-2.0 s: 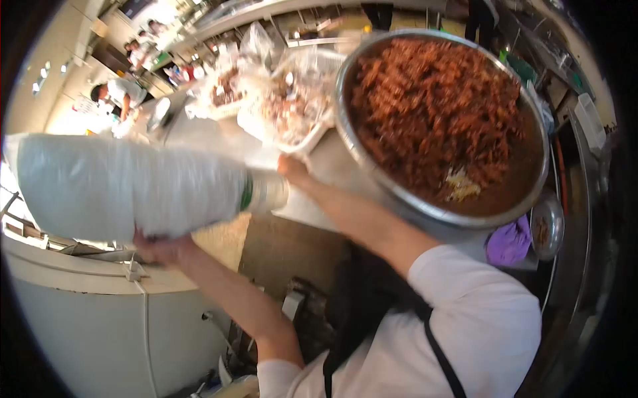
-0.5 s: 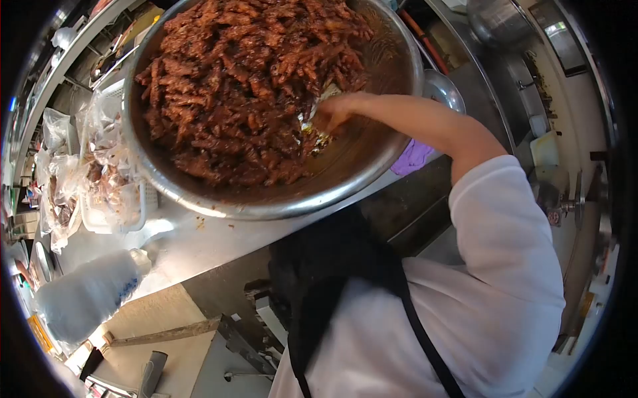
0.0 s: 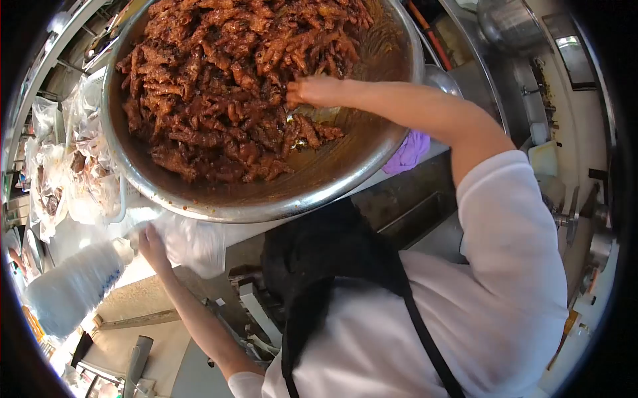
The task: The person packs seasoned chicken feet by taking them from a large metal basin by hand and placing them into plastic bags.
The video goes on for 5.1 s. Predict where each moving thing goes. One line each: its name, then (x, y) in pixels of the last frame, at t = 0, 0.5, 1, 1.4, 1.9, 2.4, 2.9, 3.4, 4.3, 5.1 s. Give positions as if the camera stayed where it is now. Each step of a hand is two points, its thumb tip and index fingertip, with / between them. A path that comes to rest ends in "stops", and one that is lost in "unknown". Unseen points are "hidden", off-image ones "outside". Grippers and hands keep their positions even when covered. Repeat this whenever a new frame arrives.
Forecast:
clear plastic bag: (191, 242) (187, 237) (170, 253) (167, 246) (153, 241) (106, 264) (77, 114) hidden hidden hidden
handful of seasoned chicken feet: hidden (322, 122) (311, 140) (305, 149) (213, 204) (117, 252) (90, 108) hidden hidden hidden
left hand: (148, 229)/(147, 228) (186, 251)/(174, 251) (153, 270)/(166, 273) (146, 264)/(146, 257) (140, 264)/(136, 257) (90, 271)/(88, 258) (50, 118)/(60, 111) unknown
right hand: (306, 94)/(290, 94) (330, 130)/(320, 123) (327, 145)/(330, 137) (303, 151)/(305, 141) (179, 206)/(192, 198) (101, 233)/(106, 232) (287, 88)/(284, 83) (311, 133)/(305, 133) (353, 96)/(348, 93) (350, 118)/(337, 110)

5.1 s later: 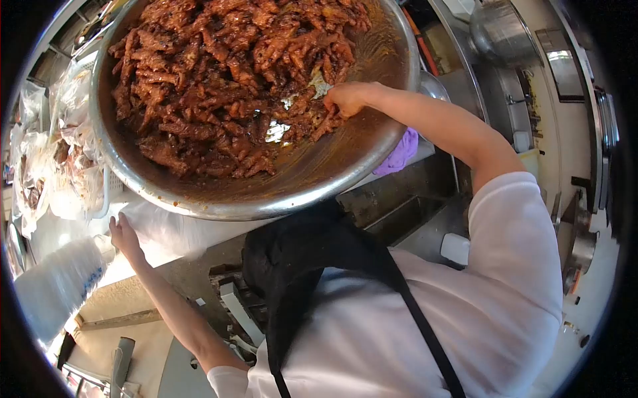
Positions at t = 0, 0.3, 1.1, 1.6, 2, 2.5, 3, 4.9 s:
clear plastic bag: (167, 229) (153, 219) (164, 224) (149, 234) (155, 228) (137, 221) (112, 229) (66, 191)
handful of seasoned chicken feet: (327, 121) (319, 133) (310, 120) (304, 148) (316, 134) (144, 248) (114, 259) hidden
left hand: (118, 217)/(115, 216) (188, 213)/(151, 204) (151, 256)/(146, 254) (139, 263)/(136, 255) (142, 259)/(135, 251) (111, 271)/(115, 258) (48, 251)/(46, 241) unknown
right hand: (343, 119)/(330, 110) (323, 137)/(317, 136) (303, 109)/(287, 96) (307, 150)/(308, 136) (306, 155)/(307, 135) (117, 243)/(134, 260) (79, 212)/(84, 210) unknown

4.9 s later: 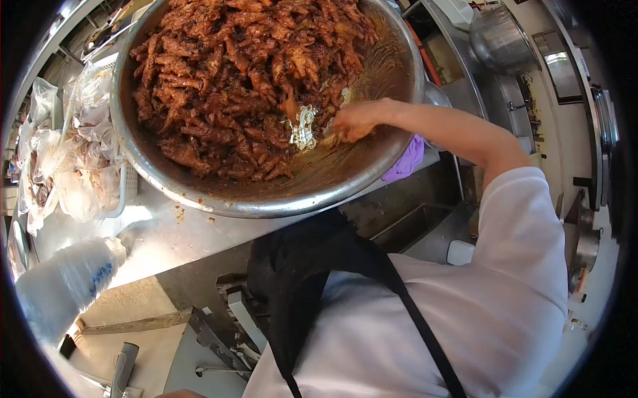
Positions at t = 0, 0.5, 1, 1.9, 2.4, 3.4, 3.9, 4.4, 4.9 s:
clear plastic bag: hidden (173, 228) (171, 235) (128, 263) (30, 173) (73, 143) stops
clear plastic bag: hidden hidden hidden hidden hidden hidden hidden (94, 357) (180, 228)
handful of seasoned chicken feet: hidden (302, 162) (313, 160) (140, 249) (58, 166) hidden hidden hidden hidden
handful of seasoned chicken feet: hidden hidden hidden hidden hidden hidden hidden (331, 111) (330, 131)

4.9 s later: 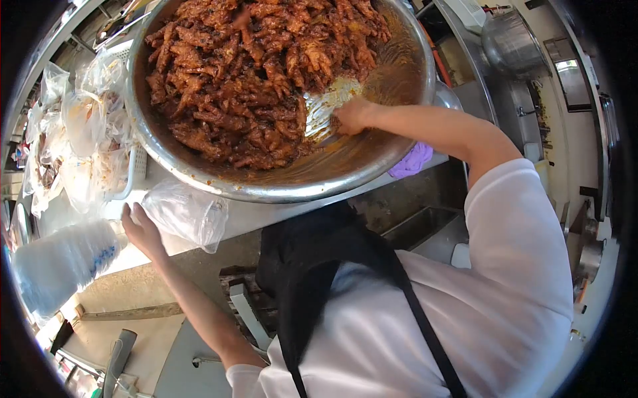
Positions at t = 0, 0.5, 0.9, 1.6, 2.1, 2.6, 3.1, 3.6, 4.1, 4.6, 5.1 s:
clear plastic bag: (186, 212) (173, 236) (160, 231) (119, 245) (97, 132) (100, 126) stops
clear plastic bag: hidden hidden hidden hidden hidden hidden hidden hidden (180, 219) (189, 209) (184, 228)
handful of seasoned chicken feet: (341, 124) (346, 106) (302, 163) (138, 244) hidden hidden hidden hidden hidden hidden hidden
handful of seasoned chicken feet: hidden hidden hidden hidden hidden hidden hidden hidden hidden (343, 121) (325, 160)
left hand: (140, 204)/(129, 205) (154, 253)/(154, 252) (146, 246)/(143, 242) (78, 236)/(79, 224) (105, 160)/(103, 159) unknown
right hand: (338, 137)/(338, 123) (333, 108)/(341, 108) (280, 167)/(285, 149) (117, 200)/(119, 200) (220, 68)/(220, 45) (223, 75)/(218, 48) (295, 110)/(288, 89) (299, 129)/(292, 115) (355, 117)/(338, 97) (346, 140)/(336, 130) (309, 164)/(304, 147)

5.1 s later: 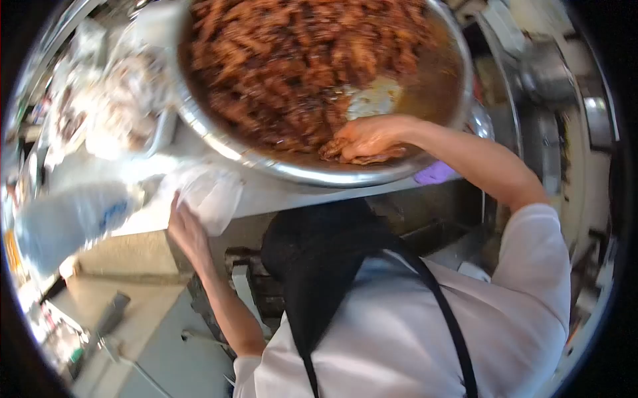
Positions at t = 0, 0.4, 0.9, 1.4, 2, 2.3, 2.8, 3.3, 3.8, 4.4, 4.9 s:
clear plastic bag: (207, 196) (178, 190) (90, 131) (98, 78) stops
clear plastic bag: hidden hidden hidden hidden hidden hidden (155, 214) (212, 195) (193, 212) (158, 199) (95, 150)
handful of seasoned chicken feet: (359, 152) (197, 198) (110, 157) hidden hidden hidden hidden hidden hidden hidden hidden
handful of seasoned chicken feet: hidden hidden hidden hidden hidden hidden hidden (366, 126) (371, 128) (181, 195) (121, 174)
left hand: (180, 205)/(175, 194) (157, 213)/(150, 199) (35, 140)/(39, 131) (120, 116)/(108, 107) unknown
right hand: (344, 153)/(340, 136) (167, 183)/(178, 197) (199, 68)/(192, 74) (351, 121)/(334, 119) (322, 144)/(310, 120) (318, 108)/(319, 102) (328, 92)/(325, 83) (379, 134)/(378, 120) (375, 136)/(377, 130) (151, 184)/(159, 196) (214, 98)/(213, 89)

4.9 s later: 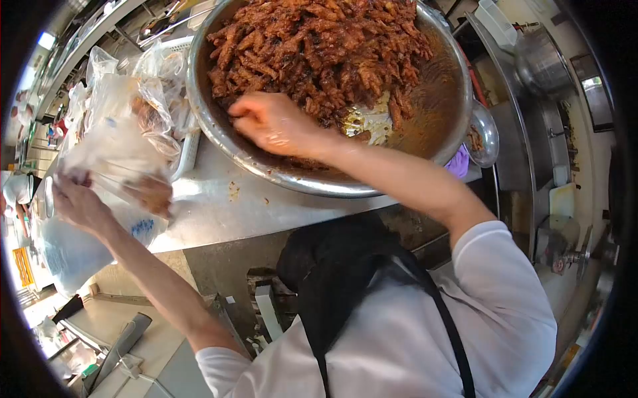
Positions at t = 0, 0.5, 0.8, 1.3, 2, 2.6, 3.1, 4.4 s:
clear plastic bag: (125, 171) (132, 138) stops
clear plastic bag: hidden hidden hidden hidden (232, 225) (244, 213) (214, 223) (216, 209)
handful of seasoned chicken feet: hidden hidden hidden hidden hidden (389, 138) (391, 127) (314, 167)
left hand: (62, 175)/(64, 163) (113, 174)/(101, 159) (64, 265)/(57, 273) unknown
right hand: (241, 122)/(239, 114) (283, 129)/(264, 119) (388, 133)/(376, 122) (395, 144)/(388, 139) (360, 131)/(355, 117) (394, 145)/(390, 136) (392, 125)/(386, 117) (292, 158)/(301, 177)

